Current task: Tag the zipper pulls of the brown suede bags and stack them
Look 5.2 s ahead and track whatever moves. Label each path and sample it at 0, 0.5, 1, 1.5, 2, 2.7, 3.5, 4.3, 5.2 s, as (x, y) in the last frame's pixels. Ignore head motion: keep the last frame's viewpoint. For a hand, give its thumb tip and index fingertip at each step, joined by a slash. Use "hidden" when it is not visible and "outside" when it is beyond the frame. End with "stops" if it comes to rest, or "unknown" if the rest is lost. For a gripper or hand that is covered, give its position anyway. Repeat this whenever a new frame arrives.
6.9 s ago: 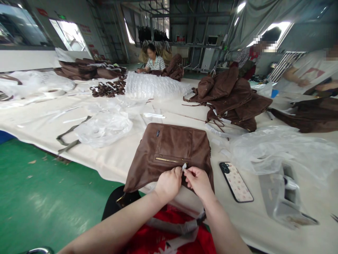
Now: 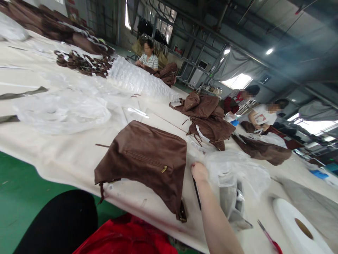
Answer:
brown suede bag: (147, 161) (147, 161) (147, 161) (147, 161) (152, 156) (151, 162) (149, 160) (153, 161) (153, 161)
small white paper tag: hidden hidden (184, 163) (156, 168) (151, 168) (148, 180) (145, 177) (152, 183) (150, 173)
right hand: (191, 164)/(192, 164) (197, 169)/(195, 169) (189, 171)/(186, 168) (168, 171)/(168, 173) (164, 170)/(166, 174) (162, 177)/(163, 179) (166, 175)/(164, 175) (158, 177)/(156, 181) (160, 179)/(155, 180)

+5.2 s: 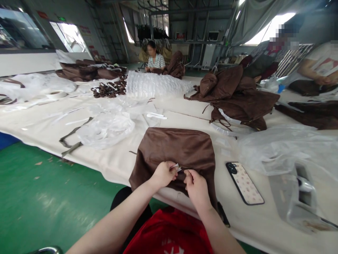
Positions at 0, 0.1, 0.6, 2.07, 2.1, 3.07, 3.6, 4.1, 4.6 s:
left hand: (179, 168)/(178, 174) (179, 168)/(178, 173) (175, 168)/(179, 169) (177, 171)/(180, 171) (178, 170)/(180, 173) (182, 172)/(178, 172) (182, 170)/(178, 173) (181, 170)/(177, 174) (177, 175)/(178, 175)
right hand: (187, 173)/(183, 174) (185, 171)/(181, 175) (180, 167)/(179, 171) stops

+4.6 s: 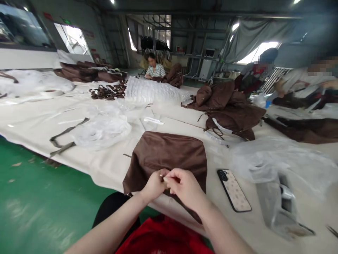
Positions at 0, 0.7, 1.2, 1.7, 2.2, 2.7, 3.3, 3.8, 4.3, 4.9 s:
small white paper tag: (171, 174) (171, 174) (172, 176) (171, 177) (172, 176) (180, 178) hidden hidden hidden hidden
left hand: (170, 180)/(171, 180) (168, 176)/(172, 175) (170, 179)/(173, 179) (168, 180)/(169, 176) (168, 187)/(175, 181) (179, 172)/(176, 169) (181, 171)/(180, 169) (178, 170)/(180, 160) (156, 167)/(157, 153) (156, 167)/(157, 153)
right hand: (171, 174)/(170, 177) (171, 177)/(171, 179) (170, 177)/(170, 184) (173, 179)/(173, 184) (174, 178)/(175, 185) (184, 182)/(183, 184) (188, 171)/(190, 174) (188, 177)/(189, 178) (177, 174)/(175, 177) (176, 173)/(175, 175)

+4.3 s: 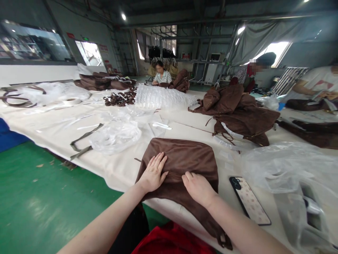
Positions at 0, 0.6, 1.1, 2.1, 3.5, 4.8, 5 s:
long white paper strip: hidden hidden hidden hidden hidden (98, 233) (87, 229)
left hand: (166, 172)/(168, 158) (167, 172)/(167, 158) (170, 172)/(170, 157) (170, 171)/(170, 157) (169, 172)/(169, 158) (108, 203)/(114, 207) (83, 221)/(95, 230)
right hand: (188, 181)/(186, 183) (187, 179)/(186, 181) (198, 176)/(200, 178) (275, 176)/(275, 177) (321, 190)/(315, 187) (141, 225)/(143, 216) (132, 217)/(137, 210)

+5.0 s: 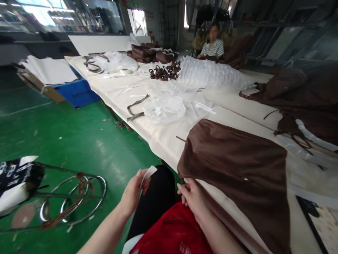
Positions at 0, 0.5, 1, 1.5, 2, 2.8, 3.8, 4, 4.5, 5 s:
brown suede bag: (238, 173) (238, 173) (231, 158) (235, 170) (236, 172) (240, 169) (239, 170) (238, 171) stops
long white paper strip: (147, 178) (141, 183) (147, 207) (156, 204) (155, 205) (155, 210) (178, 186) (179, 186) (178, 185) (179, 182)
left hand: (145, 171)/(152, 181) (145, 187)/(142, 188) (154, 202)/(153, 208) (161, 205)/(157, 210) (155, 203)/(156, 212) (157, 209)/(156, 219) (178, 185)/(177, 193) (179, 187)/(177, 196) (178, 185)/(177, 193) (181, 181)/(181, 185)
right hand: (178, 184)/(178, 178) (159, 197)/(158, 199) (166, 170)/(167, 171) (165, 182)/(163, 182) (158, 199)/(155, 196) (176, 194)/(173, 195) (186, 190)/(184, 183) (190, 189)/(188, 179) (187, 188)/(184, 180) (186, 189)/(181, 184)

